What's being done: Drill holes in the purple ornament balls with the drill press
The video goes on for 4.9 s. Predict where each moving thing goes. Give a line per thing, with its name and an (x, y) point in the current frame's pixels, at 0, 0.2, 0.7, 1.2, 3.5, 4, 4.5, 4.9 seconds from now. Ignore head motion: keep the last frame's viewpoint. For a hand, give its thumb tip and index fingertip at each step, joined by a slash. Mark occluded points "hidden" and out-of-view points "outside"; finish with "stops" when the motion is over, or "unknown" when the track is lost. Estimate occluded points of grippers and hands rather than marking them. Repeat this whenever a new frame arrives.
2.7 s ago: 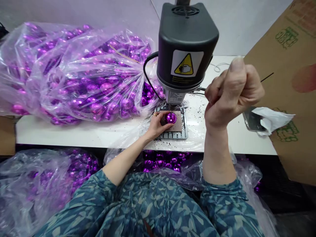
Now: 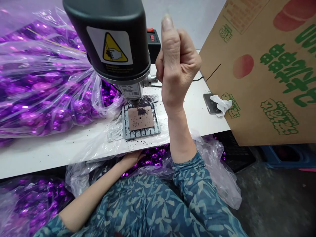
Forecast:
drill press lever with red knob: (159, 77) (156, 76) (156, 73) (156, 76) (164, 47) stops
white tissue: (222, 105) (222, 105) (222, 105) (222, 105) hidden (212, 103) (211, 103) (209, 104)
left hand: (143, 155)/(145, 148) (144, 165)/(148, 161) (113, 100)/(117, 99) (105, 129)/(108, 132) (144, 172)/(148, 173) (151, 174)/(154, 177) (149, 171)/(154, 176) (154, 170)/(157, 175)
right hand: (163, 31)/(160, 58) (173, 7)/(164, 65) (175, 6)/(166, 64) (159, 32)/(140, 42) unknown

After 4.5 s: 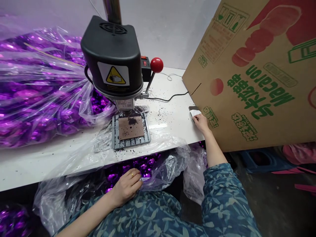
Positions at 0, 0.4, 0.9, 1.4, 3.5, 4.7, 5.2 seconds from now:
purple ornament ball: hidden hidden hidden hidden hidden (119, 119) (128, 120)
drill press lever with red knob: (154, 72) (154, 72) (154, 72) (154, 72) (154, 72) (158, 66) (157, 67)
left hand: (138, 180)/(142, 185) (143, 179)/(146, 184) (143, 180)/(144, 183) (136, 177)/(141, 183) (97, 108)/(107, 102) (118, 118)/(119, 112) (130, 125)/(128, 115)
right hand: (190, 119)/(194, 116) (189, 118)/(193, 115) (188, 120)/(192, 115) (185, 122)/(189, 116) (176, 27)/(166, 13) (158, 23)/(152, 49) unknown

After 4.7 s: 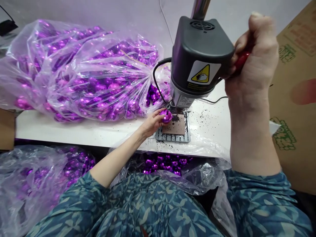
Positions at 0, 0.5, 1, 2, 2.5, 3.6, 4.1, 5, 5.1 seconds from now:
purple ornament ball: (166, 117) (172, 119) (175, 122) (175, 121) (175, 122) hidden hidden hidden hidden
purple ornament ball: hidden hidden hidden hidden hidden hidden (153, 96) (169, 120) (170, 121)
drill press lever with red knob: (236, 67) (234, 68) (233, 69) (212, 103) (209, 108) (219, 89) (220, 89) (220, 92) (220, 93)
left hand: (167, 115)/(167, 109) (173, 123)/(172, 113) (175, 128)/(175, 117) (176, 128)/(174, 116) (176, 128)/(174, 116) (155, 101)/(159, 92) (155, 97)/(154, 91) (171, 123)/(169, 115) (172, 123)/(170, 116)

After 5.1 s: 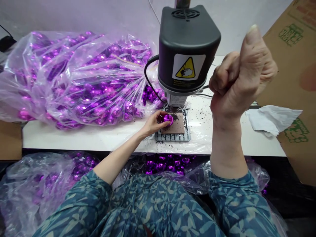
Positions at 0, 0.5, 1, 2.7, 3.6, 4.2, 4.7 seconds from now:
purple ornament ball: hidden hidden hidden hidden (151, 113) (167, 121) (173, 120)
left hand: (170, 122)/(168, 115) (174, 126)/(171, 116) (177, 126)/(172, 116) (163, 133)/(163, 130) (147, 104)/(155, 108) (169, 124)/(167, 115) (176, 126)/(173, 115)
right hand: (254, 31)/(227, 74) (260, 25)/(227, 75) (265, 44)/(220, 78) (273, 16)/(233, 74) (260, 14)/(232, 74) (283, 36)/(230, 77) (274, 45)/(221, 70)

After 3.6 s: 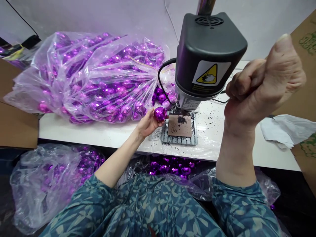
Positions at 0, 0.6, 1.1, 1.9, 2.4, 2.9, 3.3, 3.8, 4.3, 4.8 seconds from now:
purple ornament ball: (160, 115) (175, 123) (181, 123) (181, 123) (181, 124) (171, 152) hidden hidden hidden hidden
purple ornament ball: hidden hidden hidden hidden hidden hidden hidden (158, 98) (169, 120) (172, 123)
drill press lever with red knob: (229, 91) (233, 95) (233, 95) (220, 107) (218, 110) (232, 90) (231, 89) (230, 89) (231, 90) (234, 94)
left hand: (156, 106)/(164, 110) (177, 127)/(175, 118) (183, 129)/(181, 118) (184, 129)/(181, 118) (184, 129)/(181, 118) (177, 160)/(173, 147) (163, 102)/(167, 101) (164, 102)/(159, 95) (167, 115)/(167, 110) (176, 129)/(171, 117)
right hand: (293, 27)/(253, 83) outside/(251, 85) (311, 60)/(242, 78) (239, 114)/(230, 128) (225, 121)/(224, 133) (279, 16)/(262, 75) (304, 17)/(259, 77) (284, 21)/(266, 80) (302, 22)/(260, 82) (296, 39)/(254, 82)

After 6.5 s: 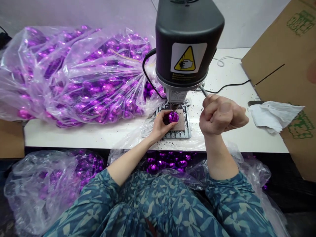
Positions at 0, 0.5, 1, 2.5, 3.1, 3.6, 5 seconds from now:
purple ornament ball: (173, 117) (174, 117) (160, 130) hidden hidden hidden hidden
purple ornament ball: hidden hidden hidden (152, 106) (169, 116) (173, 118) (174, 118)
drill press lever with red knob: (207, 96) (213, 79) (213, 74) (214, 73) (214, 75) (214, 78) hidden
left hand: (177, 123)/(172, 113) (178, 122)/(171, 113) (166, 137)/(160, 125) (151, 101)/(154, 100) (173, 120)/(170, 110) (176, 122)/(172, 112) (176, 123)/(172, 112)

